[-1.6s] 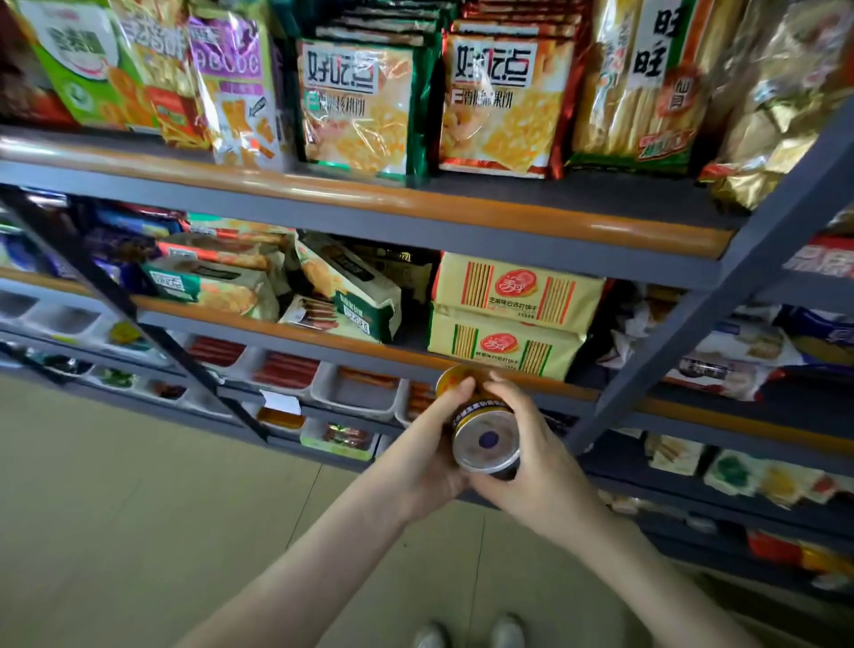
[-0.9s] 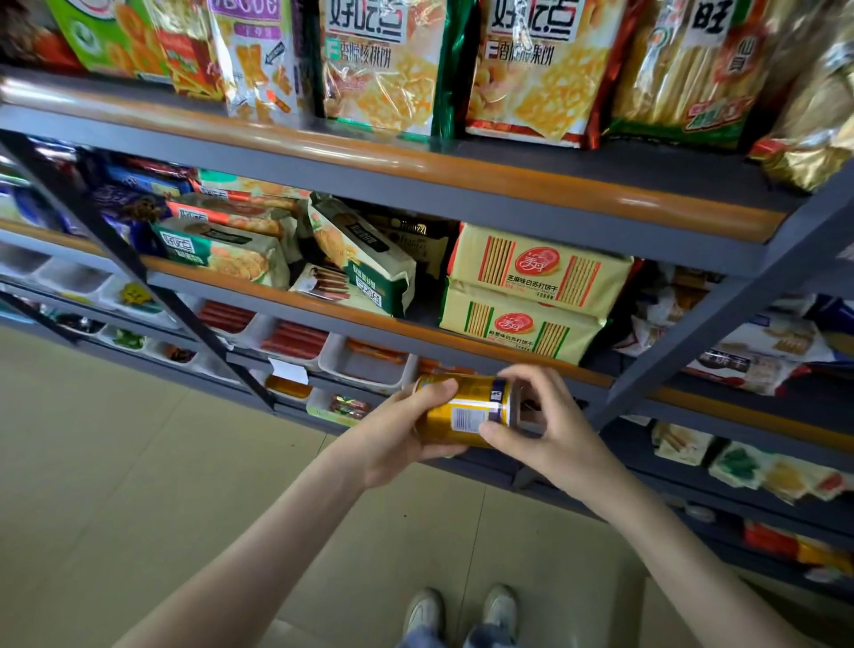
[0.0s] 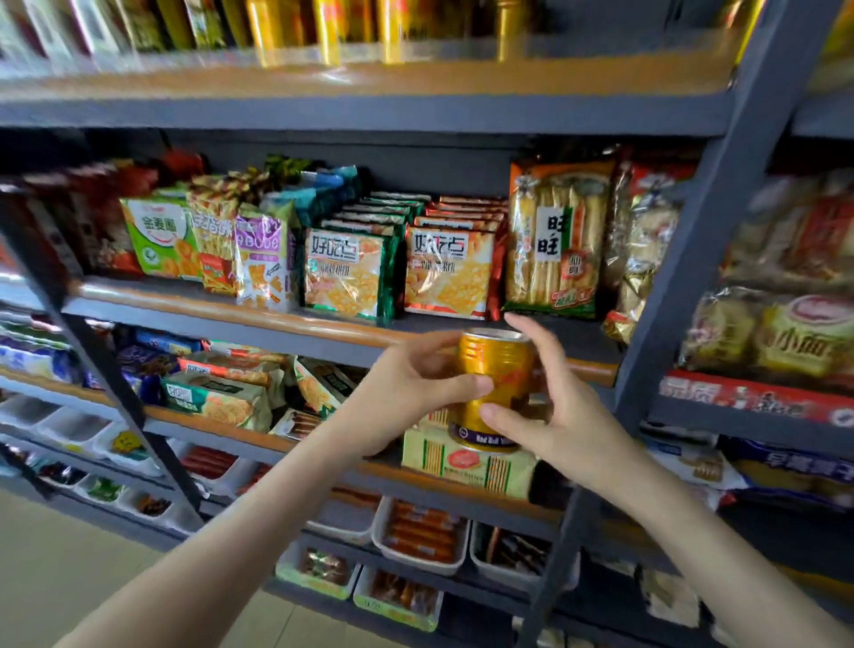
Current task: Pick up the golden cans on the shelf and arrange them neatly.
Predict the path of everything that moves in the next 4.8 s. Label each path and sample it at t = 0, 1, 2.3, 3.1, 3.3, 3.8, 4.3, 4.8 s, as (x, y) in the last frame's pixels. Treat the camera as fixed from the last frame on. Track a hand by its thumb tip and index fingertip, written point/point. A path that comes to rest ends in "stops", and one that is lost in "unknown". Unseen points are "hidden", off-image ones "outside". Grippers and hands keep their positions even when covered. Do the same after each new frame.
golden Red Bull can: (492, 387) (512, 30) (501, 33) stops
golden Red Bull can: hidden hidden outside outside outside outside (579, 455) (448, 541)
left hand: (493, 385)/(486, 340) (426, 13)/outside outside outside outside outside (587, 492)/(589, 398) (456, 501)/(444, 511)
right hand: (474, 405)/(500, 306) (478, 34)/outside outside outside outside unknown

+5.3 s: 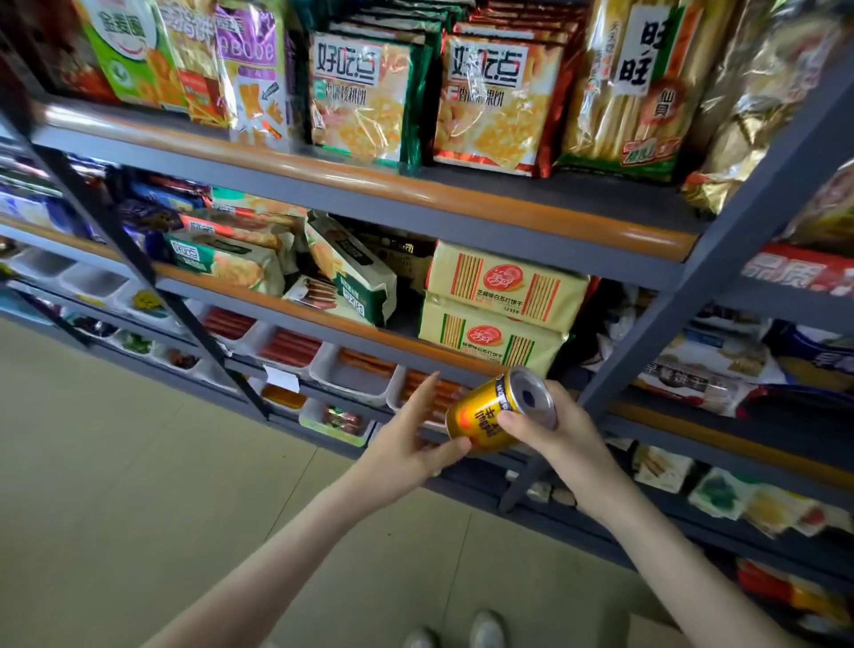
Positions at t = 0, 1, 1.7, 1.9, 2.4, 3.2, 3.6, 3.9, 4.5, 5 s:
golden Red Bull can: (499, 412) (507, 416) outside hidden outside outside stops
left hand: (476, 437)/(450, 376) (486, 438)/(486, 395) outside outside outside unknown
right hand: (497, 415)/(500, 381) (483, 434)/(490, 375) outside unknown

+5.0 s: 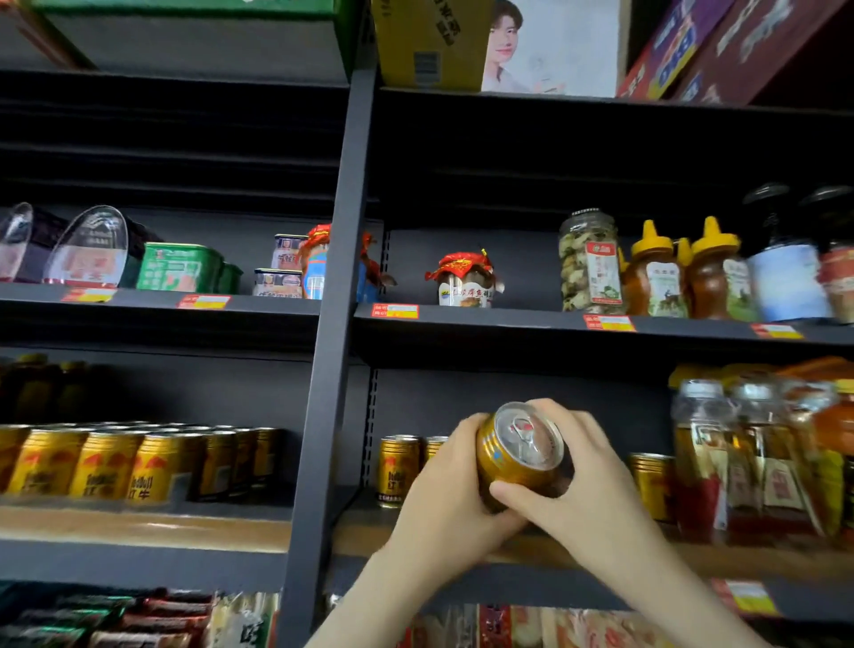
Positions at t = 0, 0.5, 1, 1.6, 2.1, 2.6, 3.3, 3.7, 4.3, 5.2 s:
golden Red Bull can: (518, 456) outside outside hidden outside outside outside outside (108, 441) (247, 454)
left hand: (540, 504)/(510, 416) outside outside outside outside outside outside outside (54, 486)/(95, 443) (172, 449)/(212, 427)
right hand: (491, 489)/(518, 403) outside outside unknown

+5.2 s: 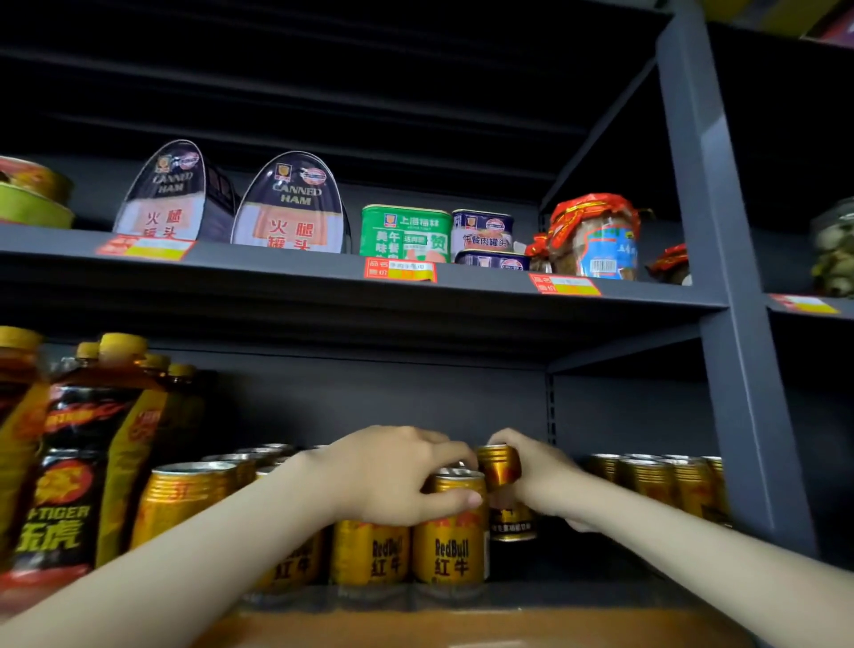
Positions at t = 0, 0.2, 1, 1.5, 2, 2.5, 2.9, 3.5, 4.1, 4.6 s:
golden Red Bull can: (504, 492) (507, 508) (516, 501) stops
golden Red Bull can: hidden hidden hidden hidden (699, 505) (744, 493) outside outside hidden hidden
left hand: (481, 495)/(484, 458) (482, 494)/(486, 459) (655, 465)/(630, 406) (813, 483)/(793, 410) (679, 495)/(680, 445) (747, 484)/(745, 436) outside outside unknown
right hand: (483, 499)/(480, 459) (491, 518)/(479, 470) (660, 448)/(630, 411) (787, 477)/(766, 406) (734, 522)/(685, 436) (748, 522)/(700, 441) outside unknown

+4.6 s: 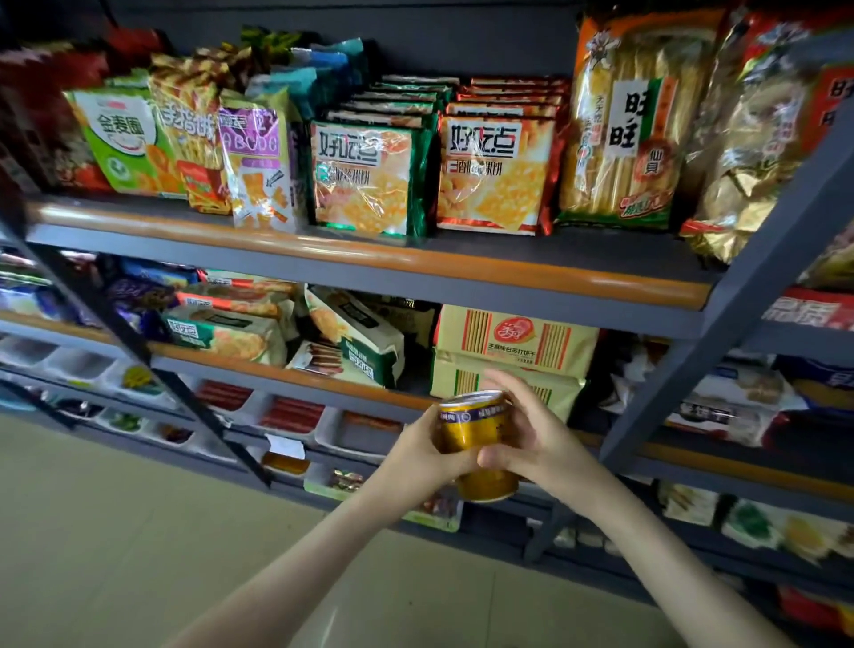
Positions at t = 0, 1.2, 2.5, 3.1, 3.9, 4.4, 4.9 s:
golden Red Bull can: (480, 446) (502, 197) outside outside outside outside outside
left hand: (501, 454)/(480, 408) (516, 252)/(479, 164) outside outside outside unknown
right hand: (467, 464)/(473, 367) (515, 186)/(546, 111) outside outside outside unknown

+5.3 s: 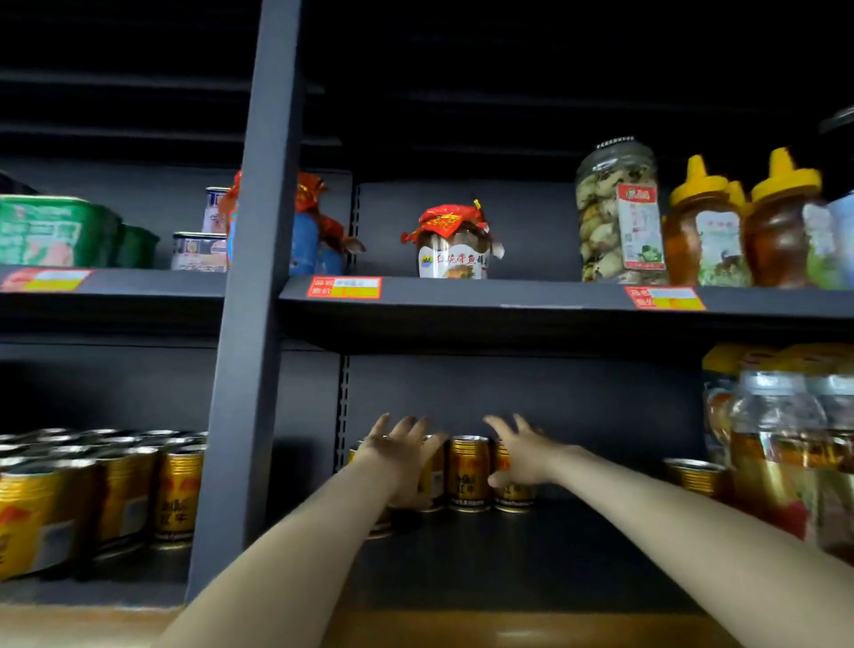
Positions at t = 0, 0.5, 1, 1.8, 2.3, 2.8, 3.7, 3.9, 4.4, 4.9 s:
golden Red Bull can: (514, 476) (523, 469) (564, 450) hidden hidden hidden hidden hidden outside outside
left hand: (433, 493)/(445, 421) (443, 469)/(447, 410) (590, 518)/(564, 414) unknown
right hand: (489, 478)/(486, 409) (504, 478)/(509, 412) (526, 499)/(548, 380) unknown

